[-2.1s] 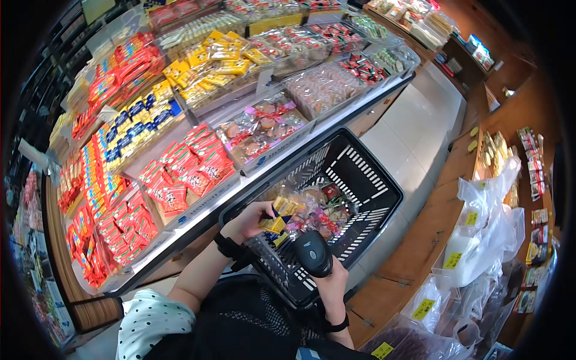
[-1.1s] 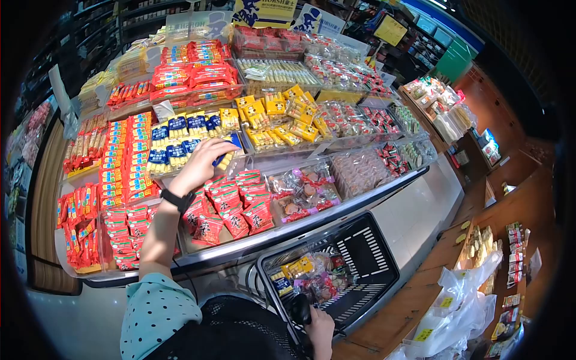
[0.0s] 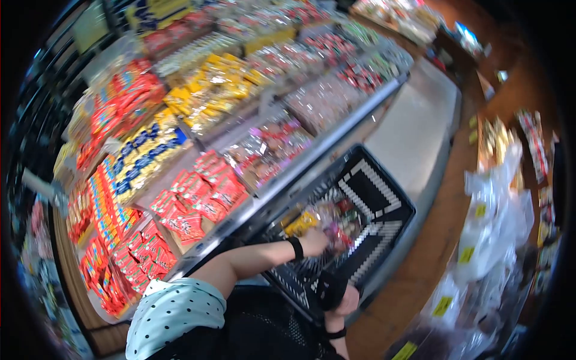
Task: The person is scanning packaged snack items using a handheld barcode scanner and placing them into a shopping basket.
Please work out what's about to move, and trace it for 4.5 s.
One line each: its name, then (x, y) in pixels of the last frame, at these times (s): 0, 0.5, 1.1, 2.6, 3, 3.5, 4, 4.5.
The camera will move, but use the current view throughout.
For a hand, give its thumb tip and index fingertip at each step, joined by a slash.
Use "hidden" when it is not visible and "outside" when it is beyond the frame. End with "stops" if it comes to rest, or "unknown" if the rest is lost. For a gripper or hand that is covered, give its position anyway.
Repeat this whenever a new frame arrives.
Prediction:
black handheld barcode scanner: (329, 291) (336, 292) (331, 283) (311, 273) (309, 277) (312, 285) (316, 287) (317, 284)
blue and yellow snack packet: (295, 252) (295, 253) (318, 235) (146, 152) hidden hidden hidden hidden
yellow snack packet: (304, 221) (304, 221) (304, 221) (304, 221) (304, 221) (305, 220) (306, 218) (319, 219)
left hand: (316, 247)/(318, 242) (289, 256)/(300, 245) (316, 228)/(323, 228) (146, 152)/(147, 147) (172, 144)/(177, 122) (329, 220)/(331, 201) (306, 221)/(307, 208) (311, 227)/(319, 216)
right hand: (331, 286)/(339, 283) (337, 287)/(346, 283) (334, 280)/(345, 277) (318, 278)/(321, 267) (317, 286)/(318, 268) (325, 287)/(328, 272) stops

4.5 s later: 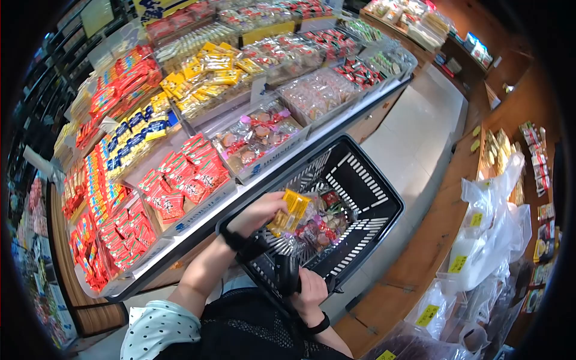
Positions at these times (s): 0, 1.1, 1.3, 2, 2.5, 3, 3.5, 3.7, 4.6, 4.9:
black handheld barcode scanner: (287, 274) (286, 266) (286, 266) (288, 269) (275, 268) (277, 265) (278, 267) (286, 270) (289, 267) (279, 267)
yellow snack packet: (293, 206) (183, 68) (187, 68) (192, 92) stops
yellow snack packet: (276, 224) (276, 224) (276, 224) hidden hidden (266, 227) (289, 224) (308, 219) (279, 224) (288, 200)
left hand: (284, 214)/(294, 204) (190, 80)/(180, 65) (198, 81)/(191, 66) (325, 195)/(325, 178) (285, 226)/(293, 212) (280, 227)/(282, 221) (292, 220)/(297, 220) (306, 218)/(309, 216) (312, 221)/(313, 230) (315, 184)/(321, 192)
right hand: (297, 282)/(300, 265) (290, 277)/(295, 258) (290, 274)/(296, 261) (293, 276)/(298, 261) (289, 271)/(289, 256) (288, 268)/(289, 254) (289, 271)/(291, 256) (295, 270)/(300, 263) (296, 272)/(300, 260) (290, 274)/(289, 259)

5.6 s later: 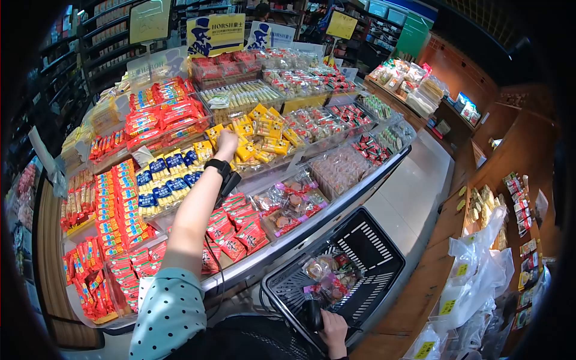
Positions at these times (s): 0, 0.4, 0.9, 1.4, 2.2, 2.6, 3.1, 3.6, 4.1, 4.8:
black handheld barcode scanner: (312, 315) (314, 316) (352, 322) (364, 325) (385, 301) (398, 283) (389, 301) (382, 304) (385, 306) (378, 296)
black shopping basket: (335, 279) (335, 279) (336, 279) (335, 280) (352, 263) (365, 251) (360, 254) (347, 257) (346, 256) (352, 255)
yellow snack packet: (229, 131) (245, 134) hidden hidden hidden hidden hidden hidden hidden hidden
clear pastry packet with pink and red trim: (337, 286) (337, 286) (337, 286) (337, 286) (337, 286) (337, 286) (337, 286) (337, 286) (352, 268) (369, 260)
left hand: (235, 132)/(233, 131) (260, 139)/(253, 127) (280, 278)/(279, 260) (284, 266)/(283, 255) (314, 246)/(312, 238) (334, 230)/(329, 224) (322, 242)/(319, 232) (324, 254)/(327, 231) (336, 283)/(353, 266) (367, 253)/(366, 263)
right hand: (319, 324)/(322, 308) (323, 322)/(323, 307) (350, 319)/(365, 317) (350, 323)/(365, 329) (375, 298)/(387, 302) (387, 281)/(399, 287) (377, 294)/(392, 301) (369, 298)/(380, 301) (372, 301)/(381, 302) (371, 301)/(388, 295)

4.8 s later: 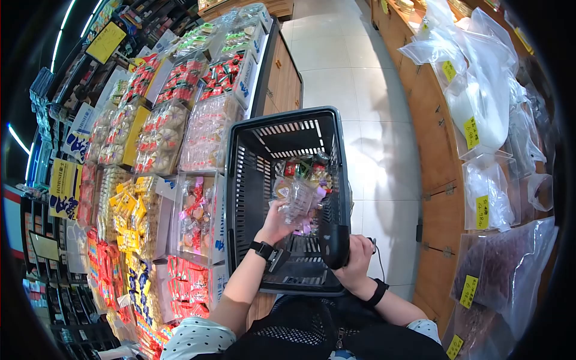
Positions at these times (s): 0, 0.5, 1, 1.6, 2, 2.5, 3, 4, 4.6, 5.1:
black handheld barcode scanner: (335, 245) (315, 249) (329, 245) (332, 242) (318, 251) (316, 251) (309, 259) (310, 258) (314, 258) (330, 247)
black shopping basket: (288, 200) (281, 207) (285, 211) (288, 204) (291, 200) (288, 202) (284, 206) (283, 204) (288, 211) (282, 219)
clear pastry packet with pink and red trim: (298, 201) (287, 213) (179, 223) (189, 220) hidden hidden hidden hidden hidden hidden
clear pastry packet with pink and red trim: (304, 225) (304, 225) (304, 225) (304, 225) (311, 215) (291, 206) (238, 217) (198, 222) stops
left hand: (286, 199)/(305, 198) (269, 221)/(285, 213) (189, 225)/(170, 220) (260, 190)/(248, 176) (323, 228)/(305, 201) (279, 203)/(301, 200) (235, 229)/(242, 203) unknown
right hand: (333, 253)/(347, 233) (322, 259)/(325, 236) (332, 253)/(339, 233) (337, 252)/(343, 229) (334, 256)/(327, 237) (327, 259)/(325, 236) (323, 256)/(314, 243) (324, 256)/(315, 243) (330, 256)/(319, 243) unknown

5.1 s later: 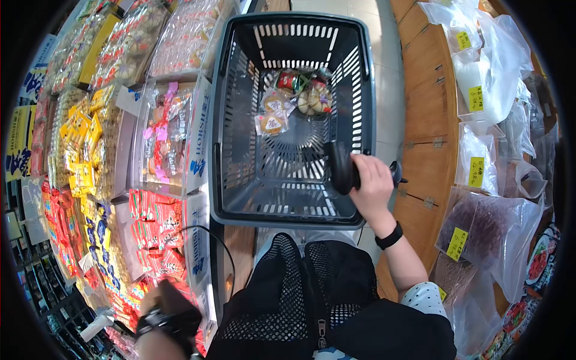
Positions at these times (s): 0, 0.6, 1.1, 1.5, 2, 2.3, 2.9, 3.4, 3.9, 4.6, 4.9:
black handheld barcode scanner: (351, 168) (373, 155) (384, 141) (388, 106) (383, 85) (380, 83) (380, 80) (381, 71) (381, 68) (356, 78) (344, 79)
black shopping basket: (294, 128) (285, 141) (306, 136) (315, 115) (306, 81) (294, 73) (293, 71) (295, 60) (299, 41) (301, 34) (297, 34)
clear-wrapped round cake: (271, 123) (271, 123) (271, 123) (271, 123) (271, 123) (271, 123) (271, 123) (271, 123) (271, 123) (271, 123) (282, 73)

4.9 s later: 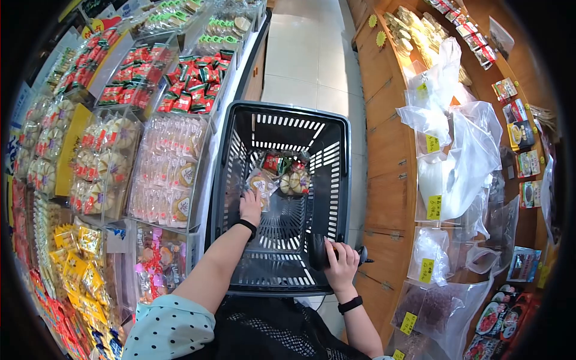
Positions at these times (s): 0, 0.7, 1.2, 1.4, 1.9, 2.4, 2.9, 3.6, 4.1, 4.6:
black handheld barcode scanner: (319, 252) (312, 249) (298, 255) (300, 253) (306, 251) (306, 252) (305, 253) (306, 255) (314, 255) (317, 269)
black shopping basket: (279, 196) (280, 197) (276, 195) (276, 195) (280, 197) (279, 198) (283, 197) (288, 195) (288, 200) (283, 210)
clear-wrapped round cake: (257, 199) (303, 208) (281, 202) (216, 173) (172, 187) (173, 192) (177, 197) hidden hidden hidden
clear-wrapped round cake: (260, 182) (260, 182) (260, 182) (260, 182) (260, 182) (260, 182) (260, 182) (262, 181) (277, 227) (274, 261)
left hand: (257, 215)/(255, 188) (291, 207)/(298, 207) (278, 210)/(288, 203) (213, 189)/(220, 168) (167, 206)/(170, 177) (182, 201)/(165, 184) (277, 214)/(268, 190) (265, 177)/(257, 184) (268, 224)/(281, 216) (265, 256)/(279, 250)
right hand: (330, 253)/(327, 239) (323, 255)/(323, 240) (317, 260)/(312, 247) (317, 260)/(311, 246) (321, 258)/(316, 245) (322, 259)/(316, 245) (321, 258)/(317, 244) (319, 256)/(318, 247) (325, 263)/(326, 247) (320, 271)/(330, 259)

